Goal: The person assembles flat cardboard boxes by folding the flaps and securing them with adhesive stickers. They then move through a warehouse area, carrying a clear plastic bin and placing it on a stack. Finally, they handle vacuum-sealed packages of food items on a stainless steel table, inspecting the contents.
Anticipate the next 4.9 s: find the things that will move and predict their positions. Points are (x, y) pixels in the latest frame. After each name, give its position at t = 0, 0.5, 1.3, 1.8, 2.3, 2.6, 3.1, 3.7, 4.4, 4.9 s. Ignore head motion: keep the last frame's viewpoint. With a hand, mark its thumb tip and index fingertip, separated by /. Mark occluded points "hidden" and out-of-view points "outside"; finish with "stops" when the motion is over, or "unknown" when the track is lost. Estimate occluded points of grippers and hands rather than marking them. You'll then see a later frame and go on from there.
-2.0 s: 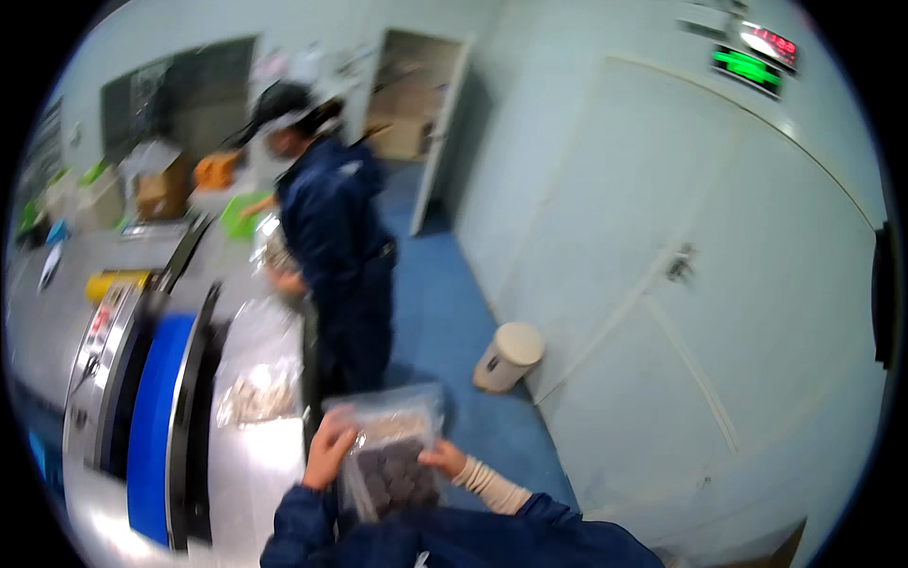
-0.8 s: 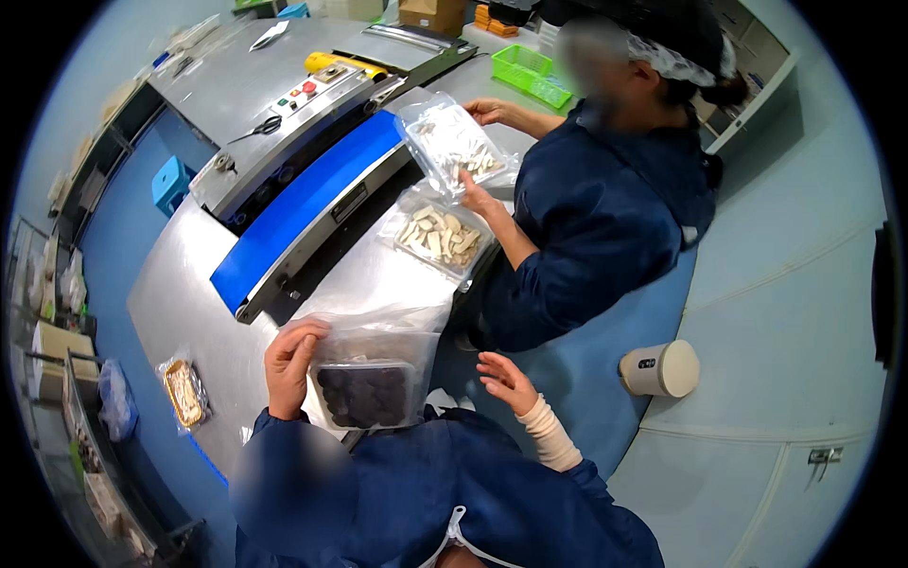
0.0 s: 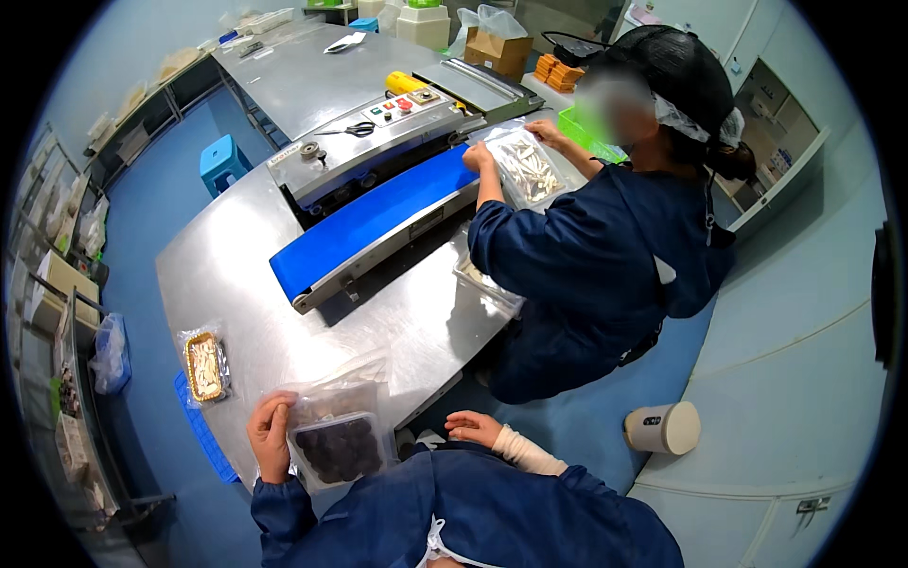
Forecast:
bagged tray of dark round slices: (339, 442) (317, 439) (328, 426) (333, 421) (364, 417) (374, 414) (383, 414) (400, 407) (405, 413) (414, 406)
left hand: (284, 407)/(291, 403) (266, 403)/(274, 399) (274, 390)/(281, 386) (282, 383)/(290, 380) (326, 382)/(331, 377) (333, 385)/(339, 380) (343, 383)/(350, 378) (360, 374)/(365, 370) (360, 378)/(365, 373) (364, 359)/(368, 357)
right hand: (456, 431)/(448, 419) (445, 436)/(438, 424) (452, 432)/(446, 421) (453, 430)/(447, 420) (425, 413)/(432, 359) (422, 401)/(427, 331) (421, 389)/(408, 368) (434, 370)/(422, 360) (433, 362)/(424, 360) (436, 335)/(427, 336)

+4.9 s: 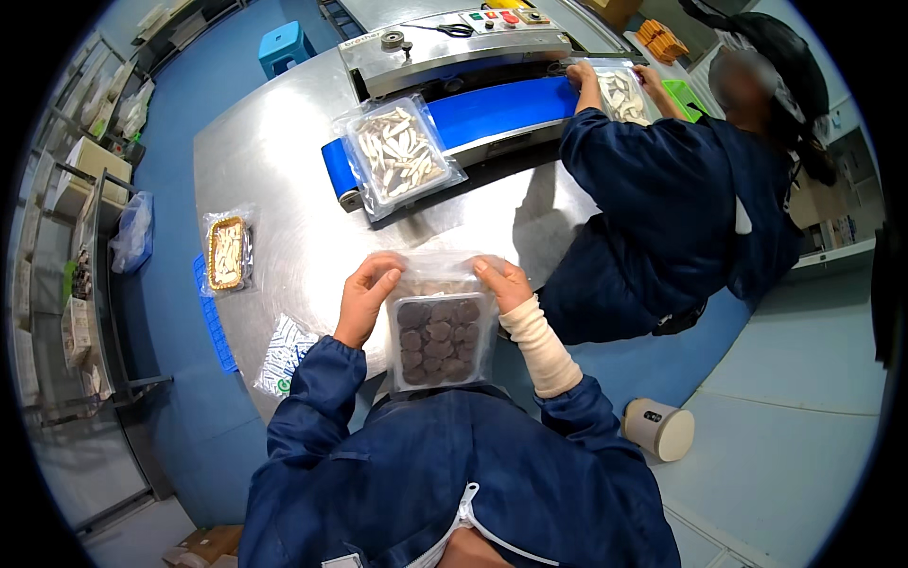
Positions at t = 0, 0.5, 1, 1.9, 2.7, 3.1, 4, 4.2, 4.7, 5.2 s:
left hand: (397, 272)/(402, 270) (385, 270)/(390, 266) (385, 270)/(389, 267) (377, 265)/(383, 255) (357, 249)/(367, 246) (353, 249)/(369, 246) (366, 231)/(380, 230) (363, 232)/(378, 232) (357, 246)/(372, 240) (349, 250)/(364, 247)
right hand: (480, 265)/(469, 262) (484, 272)/(477, 267) (493, 269)/(486, 262) (510, 227)/(508, 234) (494, 250)/(486, 227) (499, 247)/(492, 241) (520, 237)/(518, 229) (519, 234)/(512, 233) (524, 238)/(520, 234) (508, 231)/(505, 232)

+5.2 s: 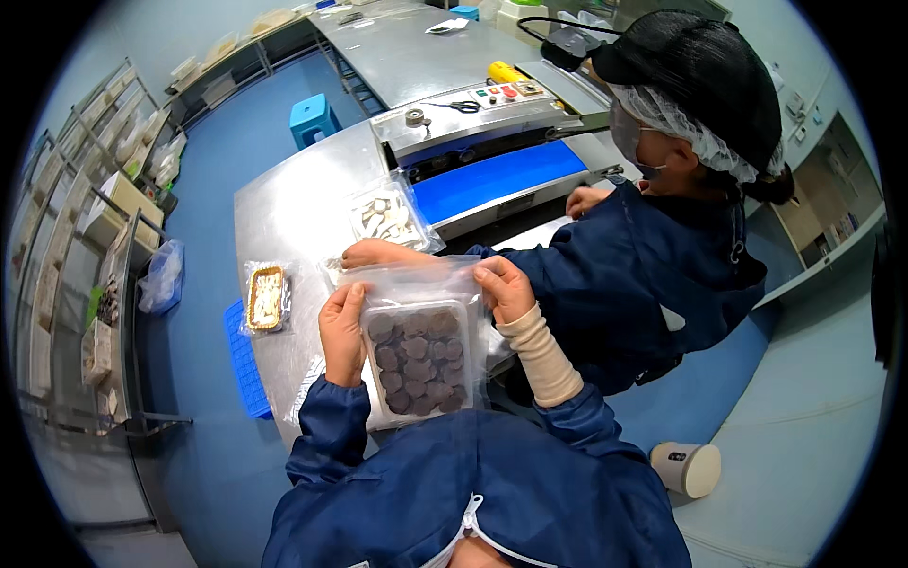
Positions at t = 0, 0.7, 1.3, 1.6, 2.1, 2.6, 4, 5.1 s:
bagged tray of dark round slices: (417, 355) (414, 356) (417, 347) (420, 335) (421, 336) (424, 343) (446, 349) (454, 366)
left hand: (357, 287)/(369, 286) (352, 293)/(364, 291) (351, 282)/(362, 278) (359, 261)/(373, 258) (367, 249)/(380, 248) (367, 255)/(379, 253) (395, 259)/(411, 261) (331, 314)/(330, 305)
right hand: (479, 271)/(477, 272) (474, 271)/(471, 275) (488, 268)/(480, 268) (506, 261)/(496, 261) (521, 264)/(510, 265) (513, 273)/(505, 254) (527, 276)/(512, 274) (490, 314)/(484, 313)

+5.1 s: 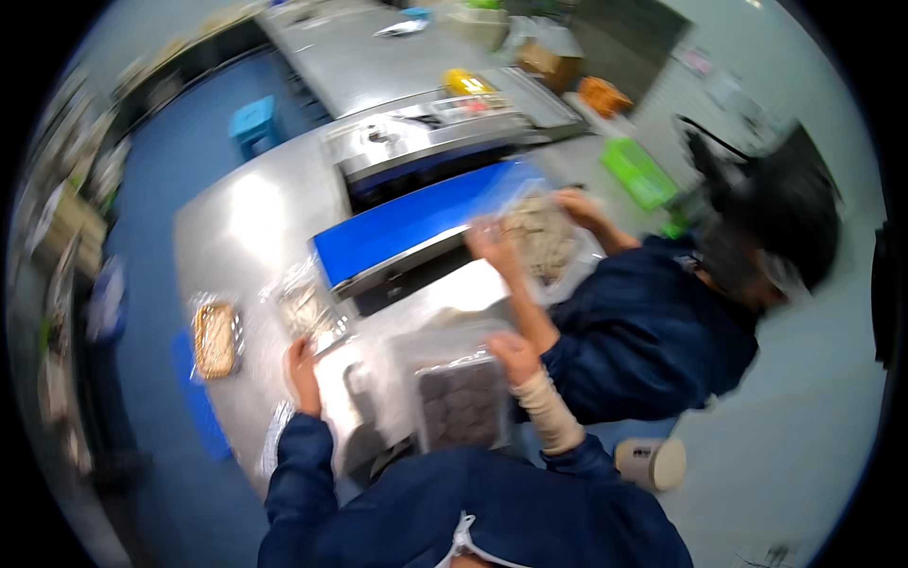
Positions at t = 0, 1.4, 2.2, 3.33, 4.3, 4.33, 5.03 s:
bagged tray of dark round slices: (460, 398) (494, 410) (505, 406) (510, 397) (531, 403) (530, 401) (557, 410)
bagged tray of thin white strips: (311, 308) (311, 308) (311, 308) (295, 315) (322, 359) (325, 361) (429, 368)
bagged tray of broad pale slices: (541, 239) (381, 357) (482, 375) hidden hidden hidden hidden
left hand: (309, 349)/(306, 338) (350, 395)/(345, 389) (438, 367)/(450, 354) (277, 339)/(259, 348) (300, 383)/(305, 377) (301, 387)/(306, 380) (408, 401)/(405, 379)
right hand: (493, 344)/(484, 343) (537, 363)/(523, 363) (542, 365)/(527, 359) (545, 362)/(535, 350) (571, 363)/(560, 352) (570, 360)/(559, 350) (609, 359)/(597, 353)

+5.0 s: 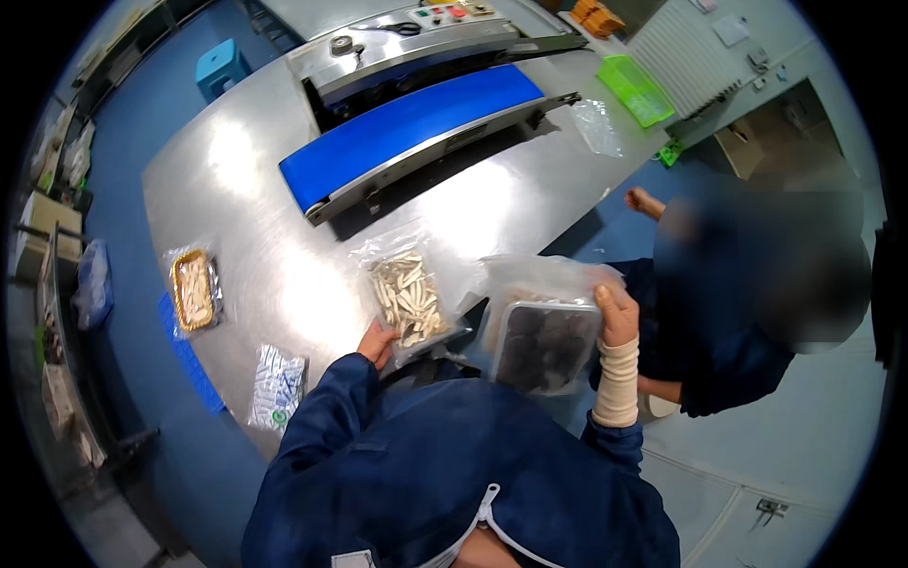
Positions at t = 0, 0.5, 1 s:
bagged tray of dark round slices: (545, 341) (532, 324) (554, 309)
bagged tray of thin white strips: (407, 298) (527, 295) (527, 295)
left hand: (394, 332)/(390, 309) (421, 283)/(406, 239) (486, 260)/(499, 239)
right hand: (600, 288)/(588, 281) (565, 272)/(553, 257) (600, 262)/(584, 249)

